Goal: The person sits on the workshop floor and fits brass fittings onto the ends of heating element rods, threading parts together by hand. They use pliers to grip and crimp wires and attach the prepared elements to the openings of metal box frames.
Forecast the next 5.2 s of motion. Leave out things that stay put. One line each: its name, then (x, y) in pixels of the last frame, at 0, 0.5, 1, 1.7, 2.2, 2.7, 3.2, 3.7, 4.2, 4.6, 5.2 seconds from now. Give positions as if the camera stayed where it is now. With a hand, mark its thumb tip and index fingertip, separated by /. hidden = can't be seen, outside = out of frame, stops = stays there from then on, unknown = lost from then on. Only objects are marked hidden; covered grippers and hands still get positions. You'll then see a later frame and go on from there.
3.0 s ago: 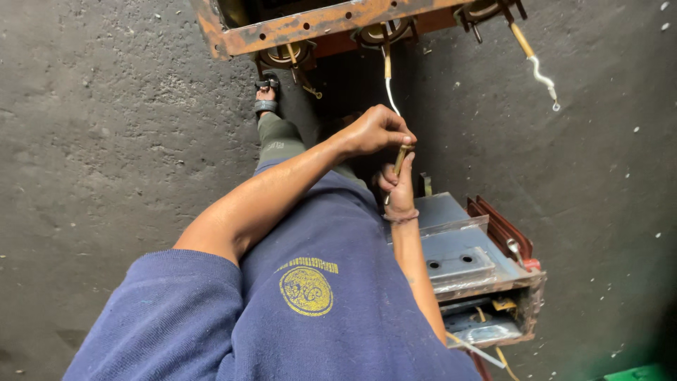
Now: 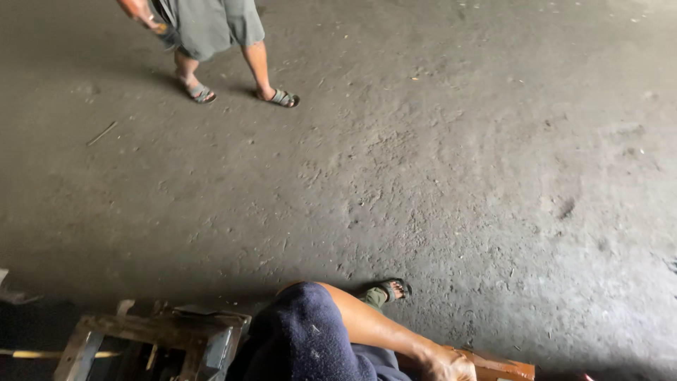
right hand: (391, 339)/(386, 346) (406, 377)/outside unknown

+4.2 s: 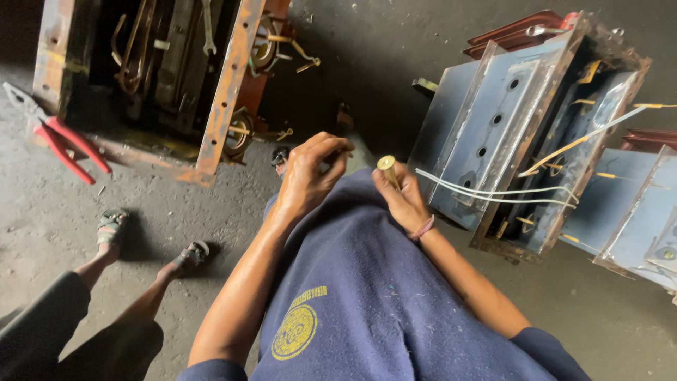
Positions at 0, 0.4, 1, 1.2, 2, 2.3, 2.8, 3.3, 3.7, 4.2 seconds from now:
brass threaded stud: (389, 171) outside outside outside outside outside outside outside outside outside
left hand: (343, 154)/(349, 145) (342, 74)/(346, 69) outside outside outside outside outside outside outside outside
right hand: (377, 168)/(385, 180) outside outside outside outside outside outside outside outside outside

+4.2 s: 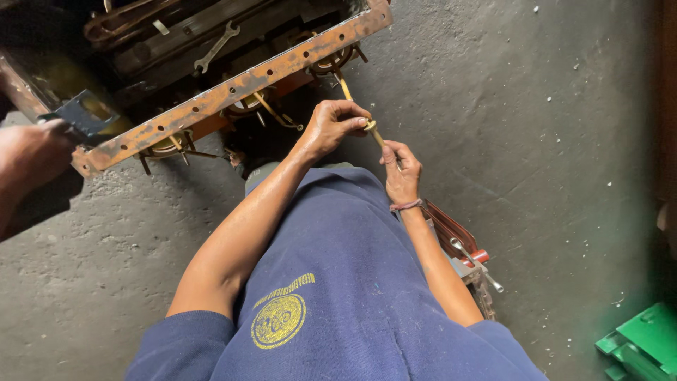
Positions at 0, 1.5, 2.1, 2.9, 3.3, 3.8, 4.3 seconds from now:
brass threaded stud: (379, 140) (375, 117) (373, 132) (384, 141) (384, 133) (388, 146) (390, 138)
white and yellow sleeved lead wire: (346, 91) (341, 74) (348, 85) (347, 87) (344, 86) (350, 96) (343, 88)
left hand: (366, 120)/(370, 117) (361, 94)/(363, 87) (365, 105)/(370, 108) (371, 108)/(374, 111) (373, 106)/(375, 110) (372, 115)/(374, 119) (375, 108)/(377, 110)
right hand: (384, 147)/(381, 144) (384, 115)/(370, 132) (384, 130)/(369, 135) (394, 132)/(378, 151) (392, 143)/(389, 146) (403, 148)/(394, 164) (400, 138)/(393, 157)

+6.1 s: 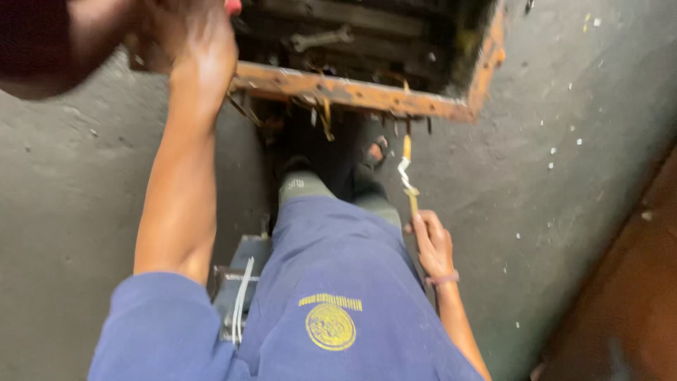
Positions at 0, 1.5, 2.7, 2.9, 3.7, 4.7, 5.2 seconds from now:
red-handled pliers: (232, 7) (515, 214) (449, 200) (449, 200) (446, 190) (485, 221) (390, 181)
brass threaded stud: (328, 132) (328, 132) (328, 132) (328, 132) (328, 132) (328, 132) (379, 212)
brass threaded stud: (414, 206) (425, 202) (420, 211) (417, 218) (428, 222) (388, 150) (388, 150)
white and yellow sleeved lead wire: (327, 114) (327, 114) (327, 114) (327, 114) (327, 114) (327, 114) (352, 150)
white and yellow sleeved lead wire: (405, 162) (414, 158) (417, 163) (415, 166) (412, 171) (416, 139) (416, 139)
left hand: (240, 22)/(223, 13) (428, 211)/(431, 203) (419, 222)/(431, 214) (411, 229)/(419, 227) (431, 235)/(429, 241) (350, 162)/(332, 147) (359, 158)/(362, 156)
right hand: (415, 218)/(412, 217) (490, 221)/(488, 201) (458, 210)/(459, 179) (458, 203)/(457, 177) (452, 192)/(451, 170) (495, 247)/(502, 236) (394, 201)/(384, 193)

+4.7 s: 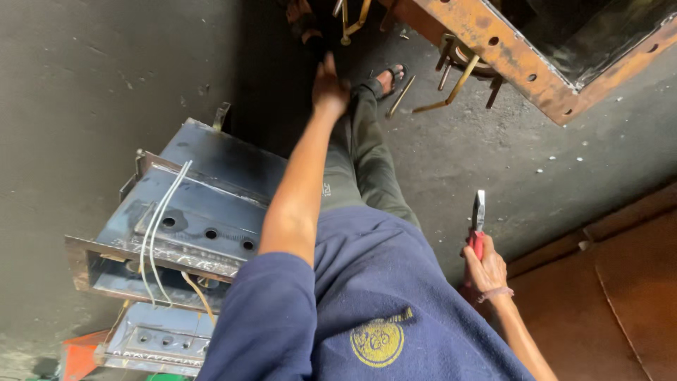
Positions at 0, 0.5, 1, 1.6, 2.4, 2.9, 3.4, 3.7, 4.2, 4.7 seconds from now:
red-handled pliers: (477, 228) (407, 145) (452, 183) (421, 169) (372, 172) (478, 155) (392, 144) (300, 73) (254, 43) (340, 107)
brass threaded stud: (345, 23) (367, 175) (357, 175) (372, 186) (337, 161) (305, 75) (361, 14) stops
brass threaded stud: outside outside outside outside outside outside outside (249, 111) (211, 126) (215, 139)
white and yellow sleeved lead wire: (362, 17) (370, 77) (353, 73) (359, 94) (324, 83) (310, 50) outside stops
white and yellow sleeved lead wire: hidden hidden hidden hidden hidden hidden outside (241, 0) outside outside
left hand: (353, 81)/(338, 49) (373, 90)/(377, 87) (377, 189)/(375, 179) (389, 200)/(396, 187) (344, 147)/(340, 146) (300, 83)/(304, 74) outside outside (200, 138)/(212, 120) (189, 151)/(187, 141)
right hand: (465, 247)/(476, 237) (390, 167)/(382, 149) (411, 200)/(422, 181) (436, 186)/(438, 140) (380, 185)/(395, 157) (467, 182)/(480, 167) (370, 160)/(380, 144) (290, 85)/(284, 74) (237, 56)/(237, 50) (279, 132)/(300, 117)

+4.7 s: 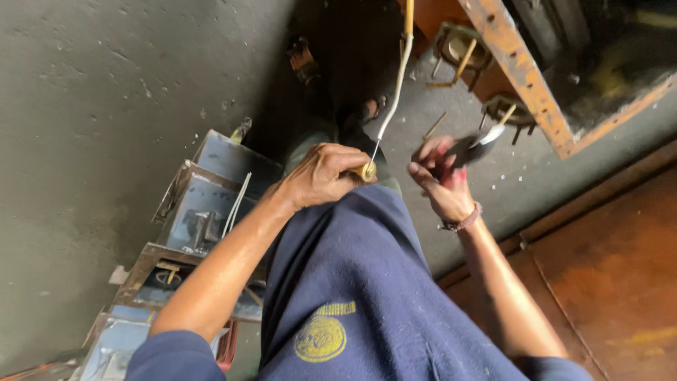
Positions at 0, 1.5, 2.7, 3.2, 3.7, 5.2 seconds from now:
red-handled pliers: (461, 155) (388, 163) (514, 182) (523, 163) (529, 162) (518, 158)
brass threaded stud: (435, 126) (435, 126) (435, 126) (435, 126) (435, 126) (396, 188)
brass threaded stud: (366, 170) (334, 167) (269, 105) hidden hidden hidden
white and yellow sleeved lead wire: (502, 121) (502, 121) (502, 121) (502, 121) hidden (492, 179)
white and yellow sleeved lead wire: (407, 48) (383, 77) (296, 53) (370, 13) stops
left hand: (370, 180)/(364, 172) (357, 169)/(361, 166) (288, 124)/(280, 113) (400, 134)/(395, 126) (463, 136)/(457, 129) (469, 196)/(480, 200)
right hand: (408, 167)/(420, 157) (381, 170)/(391, 140) (480, 179)/(486, 185) (520, 142)/(519, 152) (515, 155)/(509, 165) (443, 210)/(426, 202)

